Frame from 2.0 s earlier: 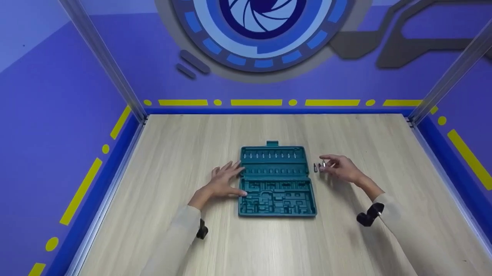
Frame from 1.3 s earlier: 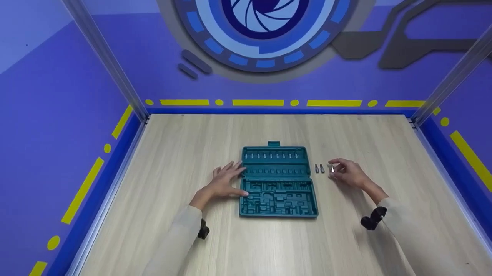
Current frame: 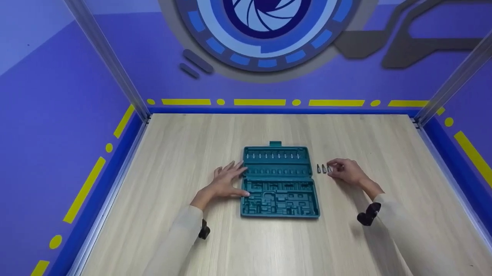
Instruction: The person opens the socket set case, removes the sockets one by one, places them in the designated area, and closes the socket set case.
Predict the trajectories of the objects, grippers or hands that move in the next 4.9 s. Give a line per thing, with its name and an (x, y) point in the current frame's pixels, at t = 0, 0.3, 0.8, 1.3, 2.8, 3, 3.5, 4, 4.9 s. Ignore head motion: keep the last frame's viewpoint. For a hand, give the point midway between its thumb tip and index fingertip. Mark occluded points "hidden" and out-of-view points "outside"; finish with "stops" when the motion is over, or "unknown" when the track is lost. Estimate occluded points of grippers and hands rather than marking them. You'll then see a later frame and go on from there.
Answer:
small silver bit socket: (298, 156) (298, 156) (298, 156) (298, 156) (299, 155) (302, 159) (310, 162) (313, 163) (322, 167)
right hand: (330, 171) (332, 171) (317, 161) (300, 157) (302, 158) (304, 161) (312, 162) (314, 162) (323, 169)

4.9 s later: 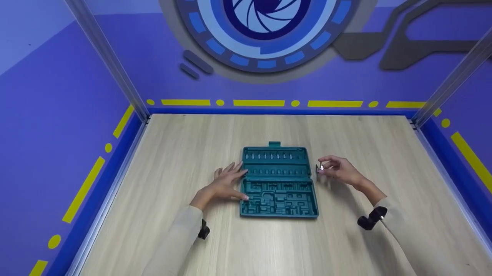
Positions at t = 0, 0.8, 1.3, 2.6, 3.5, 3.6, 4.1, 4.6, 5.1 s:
small silver bit socket: (321, 167) (338, 170) (339, 171) (334, 170) hidden hidden hidden (332, 168) (332, 168)
right hand: (322, 169) (339, 173) (339, 174) (334, 172) (308, 159) (304, 159) (297, 157) (293, 157) (293, 159)

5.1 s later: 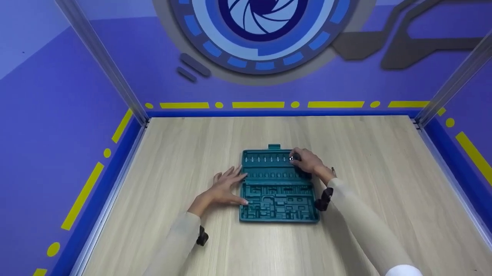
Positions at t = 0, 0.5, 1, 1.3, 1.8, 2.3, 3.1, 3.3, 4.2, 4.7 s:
small silver bit socket: (291, 159) (292, 159) (298, 163) (302, 162) (307, 162) (314, 165) (339, 168) (342, 172) (340, 174) (337, 173)
right hand: (293, 162) (294, 160) (300, 163) (303, 161) (309, 163) (315, 166) (339, 170) (343, 172) (340, 177) (338, 174)

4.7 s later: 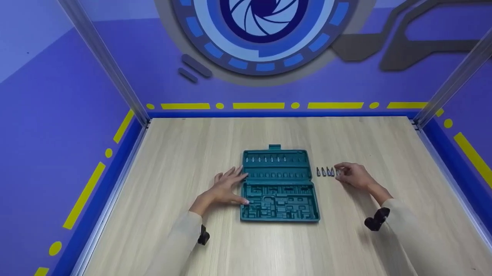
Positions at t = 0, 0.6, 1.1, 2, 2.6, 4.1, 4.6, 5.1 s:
small silver bit socket: (285, 159) (285, 159) (285, 159) (285, 159) (285, 159) (293, 163) (305, 162) (317, 163)
right hand: (338, 174) (339, 172) (308, 162) (289, 160) (288, 160) (295, 166) (307, 162) (320, 162)

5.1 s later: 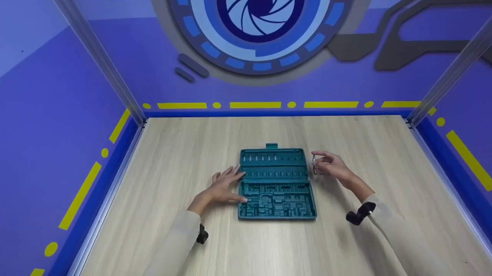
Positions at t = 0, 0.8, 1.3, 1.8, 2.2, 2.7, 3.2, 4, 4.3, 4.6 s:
small silver bit socket: (314, 161) (338, 164) (341, 172) (339, 170) stops
right hand: (317, 161) (339, 166) (342, 174) (338, 173) (340, 173) (335, 166) (317, 164) (288, 157) (282, 157) (280, 158)

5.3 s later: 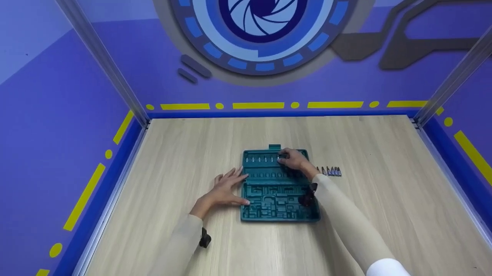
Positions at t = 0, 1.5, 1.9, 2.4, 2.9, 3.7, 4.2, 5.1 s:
small silver bit socket: (278, 159) (279, 157) (285, 159) (301, 162) (309, 163) (326, 167) (344, 170) (347, 173)
right hand: (281, 159) (282, 157) (287, 159) (303, 162) (310, 164) (328, 169) (344, 171) (347, 176)

